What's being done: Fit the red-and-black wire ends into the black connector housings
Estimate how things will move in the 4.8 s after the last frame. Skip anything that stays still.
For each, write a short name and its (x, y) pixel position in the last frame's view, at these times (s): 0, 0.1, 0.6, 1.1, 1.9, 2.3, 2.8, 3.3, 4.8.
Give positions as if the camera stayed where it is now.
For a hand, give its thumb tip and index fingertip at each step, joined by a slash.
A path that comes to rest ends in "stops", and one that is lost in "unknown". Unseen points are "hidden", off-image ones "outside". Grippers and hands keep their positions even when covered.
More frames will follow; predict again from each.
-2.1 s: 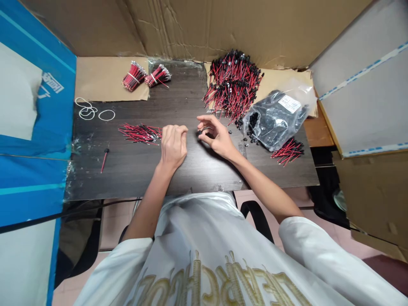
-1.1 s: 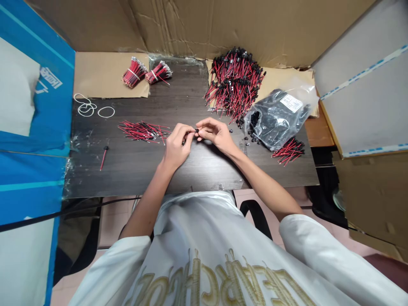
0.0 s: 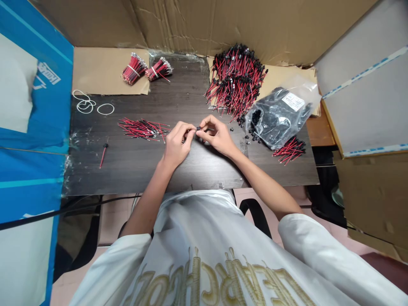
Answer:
small black connector housing: (198, 128) (198, 128) (198, 129) (198, 129) (198, 130) (197, 129) (196, 134) (204, 122) (205, 122)
short black wire: (193, 129) (193, 129) (194, 129) (194, 130) (194, 130) (193, 130) (192, 134) (192, 120) (194, 120)
left hand: (195, 131)/(195, 132) (195, 131)/(196, 132) (195, 131)/(196, 132) (196, 131)/(195, 133) (194, 131)/(196, 133) (192, 131)/(196, 130) (190, 134)/(192, 137) (174, 125)/(175, 125) (161, 124)/(169, 127)
right hand: (195, 135)/(202, 129) (195, 135)/(202, 129) (195, 135)/(203, 130) (195, 135)/(201, 130) (195, 135)/(201, 131) (196, 134)/(200, 131) (195, 135)/(198, 136) (200, 126)/(203, 126) (204, 124)/(208, 124)

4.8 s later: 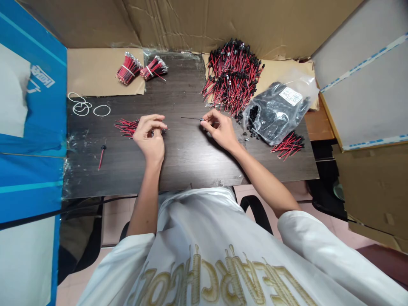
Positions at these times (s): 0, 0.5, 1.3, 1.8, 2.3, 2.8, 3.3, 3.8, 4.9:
small black connector housing: (201, 120) (201, 119) (202, 119) (199, 123) (193, 129) (194, 128) (193, 129) (194, 130) (194, 122)
short black wire: (191, 118) (191, 118) (191, 119) (190, 122) (190, 128) hidden hidden hidden (189, 125)
short red wire: hidden (167, 135) (181, 136) (185, 130) (190, 130) (191, 129) (191, 130) (191, 131) (187, 127)
left hand: (157, 123)/(165, 127) (161, 126)/(168, 120) (180, 137)/(184, 137) (183, 131)/(184, 132) (186, 131)/(188, 129) (187, 132)/(188, 129) (188, 132)/(190, 130) (189, 132)/(190, 133) (188, 129)/(188, 122)
right hand: (201, 122)/(205, 122) (201, 122)/(205, 122) (201, 123)/(204, 122) (198, 126)/(201, 126) (192, 132)/(195, 131) (192, 132)/(195, 130) (192, 134)/(195, 132) (191, 135)/(195, 133) (199, 122)/(194, 120)

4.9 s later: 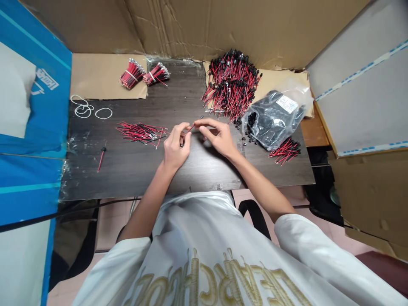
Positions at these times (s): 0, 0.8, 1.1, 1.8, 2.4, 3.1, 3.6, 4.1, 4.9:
small black connector housing: hidden hidden (223, 127) (197, 131) (197, 129) stops
left hand: (189, 134)/(189, 126) (167, 134)/(169, 123) (151, 138)/(146, 121) (156, 132)/(153, 120) (142, 126)/(131, 117) (131, 129)/(122, 124) (157, 144)/(163, 134) (162, 141)/(167, 132) (160, 131)/(162, 123)
right hand: (200, 127)/(194, 125) (234, 111)/(231, 112) (227, 131)/(223, 130) (201, 134)/(198, 134) (202, 134)/(196, 132) (203, 134)/(197, 132) (207, 133)/(195, 130) stops

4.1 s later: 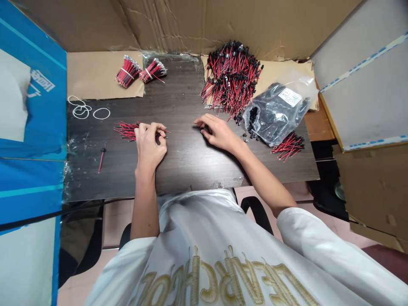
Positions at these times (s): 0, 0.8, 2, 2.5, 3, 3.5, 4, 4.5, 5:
small black connector housing: (195, 126) (197, 126) (197, 131) (196, 131) (194, 130) (191, 133) stops
short black wire: hidden hidden (172, 132) (176, 133) (181, 132) (184, 133) stops
left hand: (161, 140)/(166, 131) (158, 130)/(160, 122) (165, 135)/(170, 134) (176, 135)/(174, 136) (181, 132)/(180, 134) (187, 135)/(188, 135) stops
right hand: (206, 131)/(194, 127) (206, 130)/(195, 125) (198, 136)/(193, 124) (198, 137)/(191, 128) (197, 134)/(192, 127) (192, 139)/(189, 130) (189, 139)/(188, 131) stops

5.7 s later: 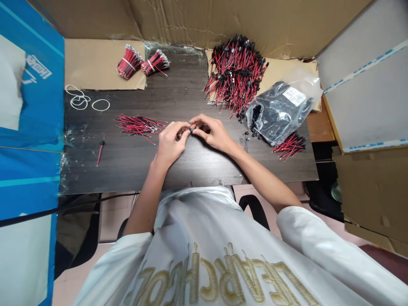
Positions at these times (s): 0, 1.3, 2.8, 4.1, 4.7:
small black connector housing: (192, 130) (200, 118) (191, 125) stops
short black wire: (188, 130) (188, 117) (188, 123) hidden hidden
left hand: (188, 132)/(191, 129) (160, 121)/(161, 118) (185, 129)/(188, 124) (186, 128)/(189, 125) (188, 131)/(191, 128)
right hand: (191, 132)/(189, 125) (201, 121)/(200, 113) (193, 129)/(189, 124) (190, 130)/(189, 122) (188, 132)/(189, 124)

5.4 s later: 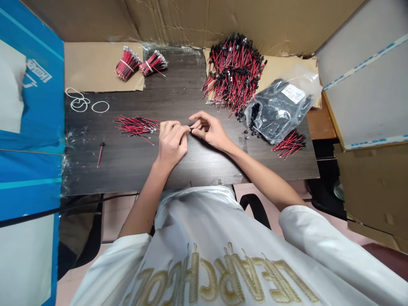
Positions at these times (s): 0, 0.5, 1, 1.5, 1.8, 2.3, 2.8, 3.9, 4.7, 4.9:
small black connector housing: (191, 128) (191, 124) (189, 110) hidden hidden hidden hidden hidden hidden hidden
short black wire: hidden (187, 124) (180, 117) (237, 87) hidden hidden hidden hidden hidden hidden
short red wire: (189, 129) (187, 125) (180, 118) (237, 88) hidden hidden hidden hidden hidden hidden
small black connector housing: hidden hidden hidden hidden hidden hidden hidden (236, 117) (195, 127) (193, 125)
left hand: (185, 132)/(189, 133) (184, 128)/(187, 128) (174, 123)/(178, 123) (182, 127)/(187, 127) (182, 128)/(187, 129) (176, 126)/(180, 127) (167, 128)/(171, 126) (148, 145)/(153, 141) (147, 132)/(150, 127) (146, 131)/(147, 128)
right hand: (188, 132)/(189, 122) (190, 127)/(192, 118) (191, 124)/(194, 120) (235, 89)/(228, 88) (251, 86)/(246, 85) (243, 94)/(239, 95) (245, 115)/(239, 112) (240, 114)/(237, 113) (195, 128)/(195, 129) (194, 125)/(194, 126)

